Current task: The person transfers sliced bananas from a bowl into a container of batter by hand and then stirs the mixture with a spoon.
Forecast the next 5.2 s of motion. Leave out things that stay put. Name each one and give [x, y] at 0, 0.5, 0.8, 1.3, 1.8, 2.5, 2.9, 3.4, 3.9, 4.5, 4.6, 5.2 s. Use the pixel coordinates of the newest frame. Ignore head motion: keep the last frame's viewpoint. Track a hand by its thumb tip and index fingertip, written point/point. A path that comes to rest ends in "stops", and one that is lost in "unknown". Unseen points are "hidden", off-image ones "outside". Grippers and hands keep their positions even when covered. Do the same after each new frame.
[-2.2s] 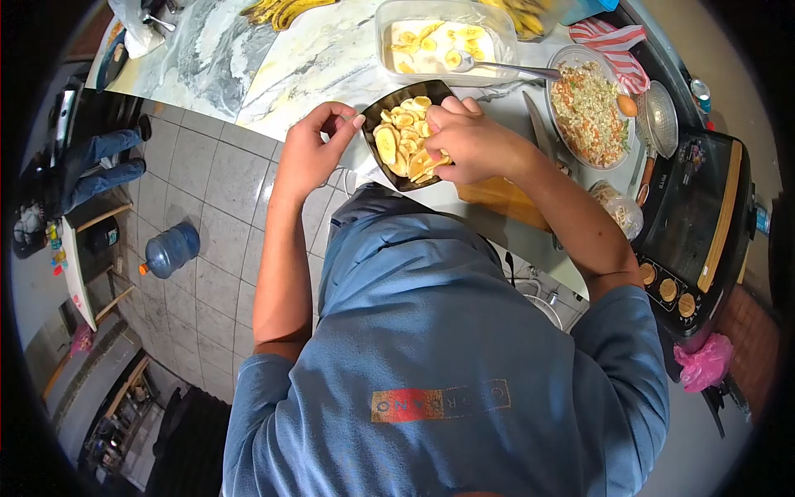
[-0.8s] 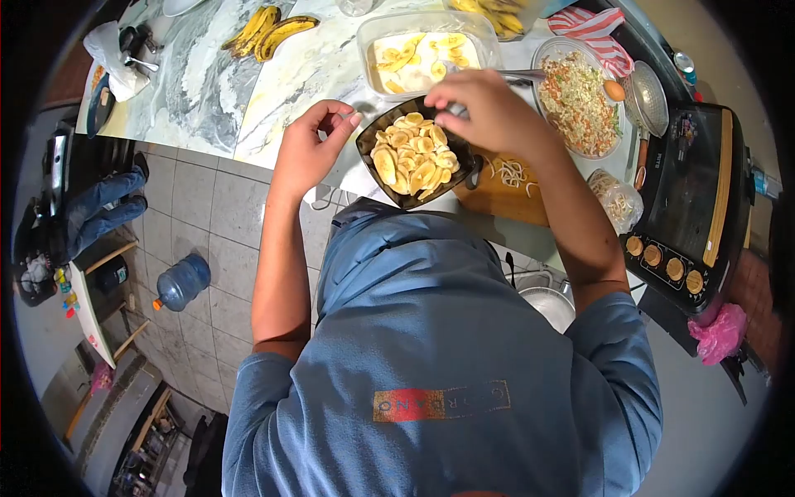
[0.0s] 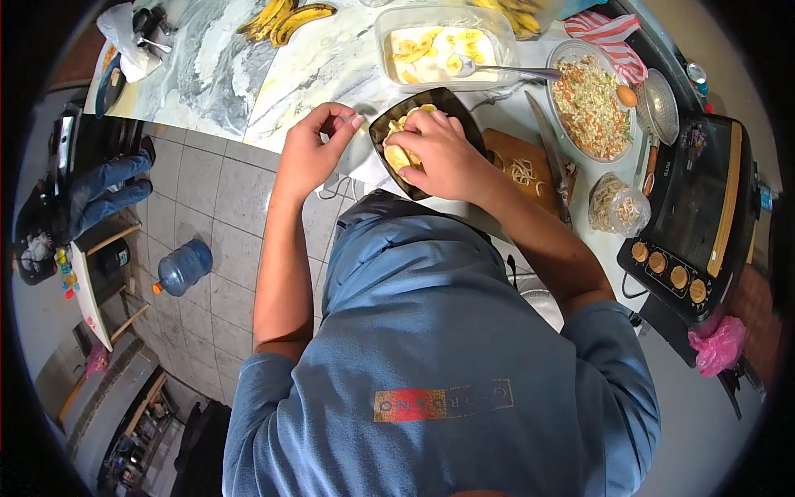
banana slice: [396, 158] [401, 161] [406, 158] [445, 53] hidden hidden hidden hidden hidden hidden hidden hidden
banana slice: hidden hidden hidden [401, 163] [401, 163] [402, 155] [421, 128] [448, 101] [460, 95] [451, 33] [457, 31] hidden
banana slice: hidden hidden hidden hidden hidden hidden hidden [426, 114] [418, 110] [387, 70] [396, 65] [410, 78]
left hand: [358, 122]/[352, 119] [354, 122]/[350, 118] [358, 116]/[353, 113] [366, 110]/[361, 107] [372, 111]/[366, 108] [370, 115]/[365, 110] [373, 109]/[369, 101] [420, 128]/[423, 105] [413, 110]/[418, 100] [381, 65]/[378, 63] [389, 61]/[384, 56] [398, 57]/[388, 53]
right hand: [406, 169]/[395, 147] [403, 169]/[405, 160] [412, 165]/[415, 155] [454, 64]/[456, 52] [404, 163]/[399, 150] [406, 159]/[410, 150] [426, 127]/[430, 125] [455, 107]/[454, 105] [471, 97]/[466, 95] [447, 37]/[449, 24] [466, 46]/[469, 31] [480, 89]/[481, 72]

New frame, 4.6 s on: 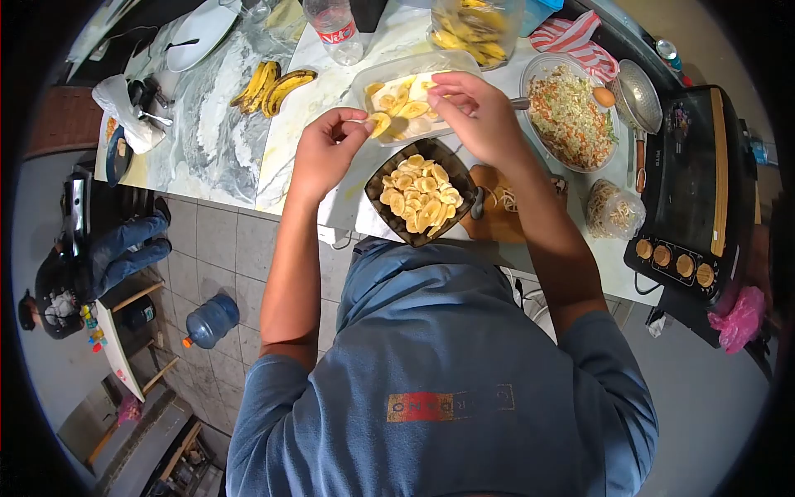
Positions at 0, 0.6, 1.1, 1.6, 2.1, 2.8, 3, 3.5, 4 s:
banana slice: [378, 124] [393, 134] stops
banana slice: hidden hidden hidden [404, 204] [414, 157] hidden hidden hidden hidden
left hand: [369, 126]/[365, 120] [376, 121]/[367, 117] [366, 142]/[360, 137] [358, 156]/[354, 150] [353, 150]/[350, 143] [362, 148]/[358, 139] [369, 149]/[364, 141] [369, 166]/[364, 159] [367, 181]/[361, 173]
right hand: [432, 101]/[434, 82] [453, 138]/[452, 120] [416, 210]/[413, 191] [398, 212]/[402, 200] [420, 166]/[427, 161] [454, 147]/[456, 139] [445, 203]/[437, 191] [438, 206]/[427, 195] [438, 209]/[435, 199]

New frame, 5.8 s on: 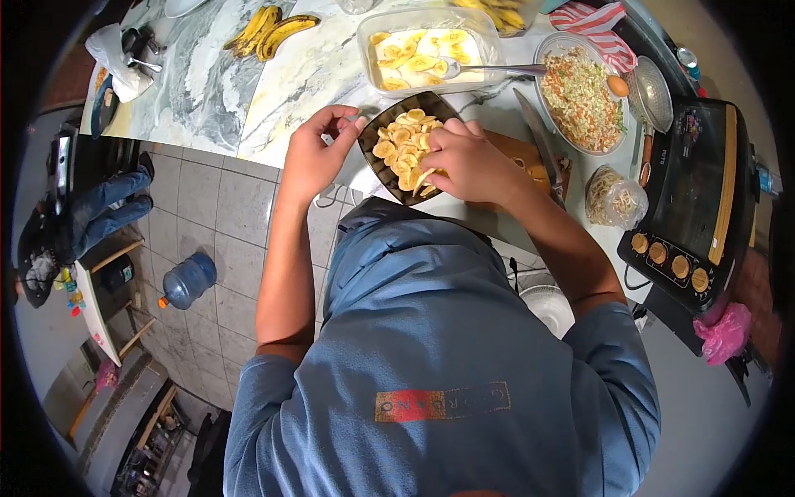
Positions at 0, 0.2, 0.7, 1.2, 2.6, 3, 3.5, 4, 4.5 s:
metal spoon: [487, 67] [487, 67] [487, 67] [487, 67] [487, 67] [491, 60] [493, 34] [507, 36] [506, 34]
right hand: [434, 178]/[435, 171] [430, 175]/[430, 168] [432, 182]/[433, 175] [429, 175]/[431, 169] [478, 49]/[486, 35] [521, 67]/[533, 66] [518, 42]/[506, 44] [526, 32]/[522, 44] [549, 43]/[526, 54]

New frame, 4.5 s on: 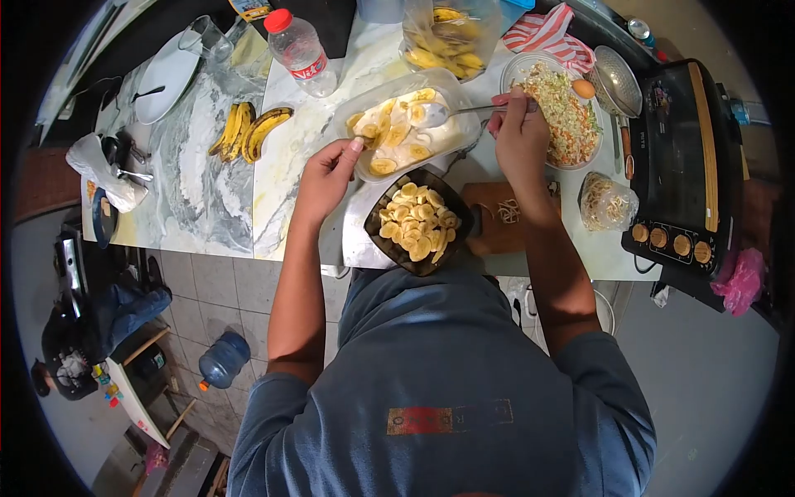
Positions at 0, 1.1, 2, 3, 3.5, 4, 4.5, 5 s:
metal spoon: [472, 109] [471, 121] [411, 113] [467, 125] [474, 111] [479, 120] [473, 113] [488, 116]
left hand: [357, 144]/[364, 153] [359, 144]/[364, 153] [343, 145]/[364, 162] [345, 145]/[364, 162] [345, 147]/[363, 163] [348, 148]/[366, 161] [352, 147]/[362, 162] [354, 133]/[338, 159]
right hand: [512, 91]/[493, 107] [505, 93]/[490, 112] [434, 97]/[424, 99] [503, 103]/[488, 117] [491, 105]/[486, 100] [494, 110]/[489, 107] [469, 93]/[472, 90] [471, 116]/[472, 108]

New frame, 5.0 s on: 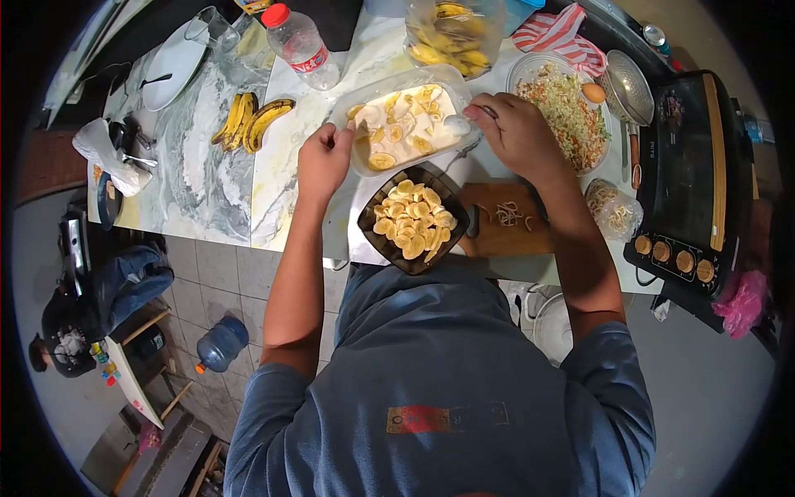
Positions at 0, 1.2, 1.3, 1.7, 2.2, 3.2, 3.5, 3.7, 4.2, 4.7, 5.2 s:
metal spoon: [468, 118] [496, 120] [494, 118] [428, 136] [418, 146] [433, 130] [429, 139] [435, 127] [402, 102] [391, 92] [384, 97]
right hand: [468, 116]/[470, 107] [541, 99]/[520, 115] [542, 98]/[520, 113] [457, 128]/[448, 133] [450, 134]/[439, 140] [479, 98]/[461, 118] [452, 107]/[447, 122] [463, 104]/[453, 119] [419, 103]/[413, 95] [404, 62]/[400, 78] [407, 67]/[400, 87]

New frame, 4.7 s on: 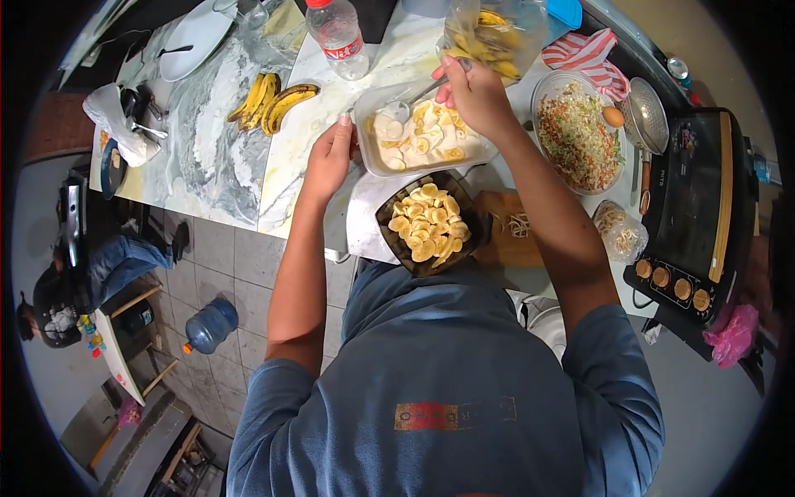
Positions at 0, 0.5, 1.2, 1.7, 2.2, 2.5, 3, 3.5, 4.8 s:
metal spoon: [425, 92] [420, 96] [406, 119] [451, 100] [438, 99] [460, 94] [438, 99] [461, 98] [513, 130]
left hand: [344, 117]/[359, 143] [332, 117]/[354, 140] [337, 120]/[358, 145] [356, 119]/[359, 146] [369, 122]/[359, 147] [369, 122]/[360, 148] [366, 123]/[360, 147] [370, 123]/[362, 146] [378, 120]/[366, 140]
right hand: [442, 64]/[435, 80] [448, 70]/[436, 88] [415, 115]/[421, 110] [474, 103]/[467, 95] [452, 98]/[443, 98] [480, 88]/[466, 87] [460, 82]/[450, 91] [510, 82]/[487, 93] [516, 117]/[518, 114]

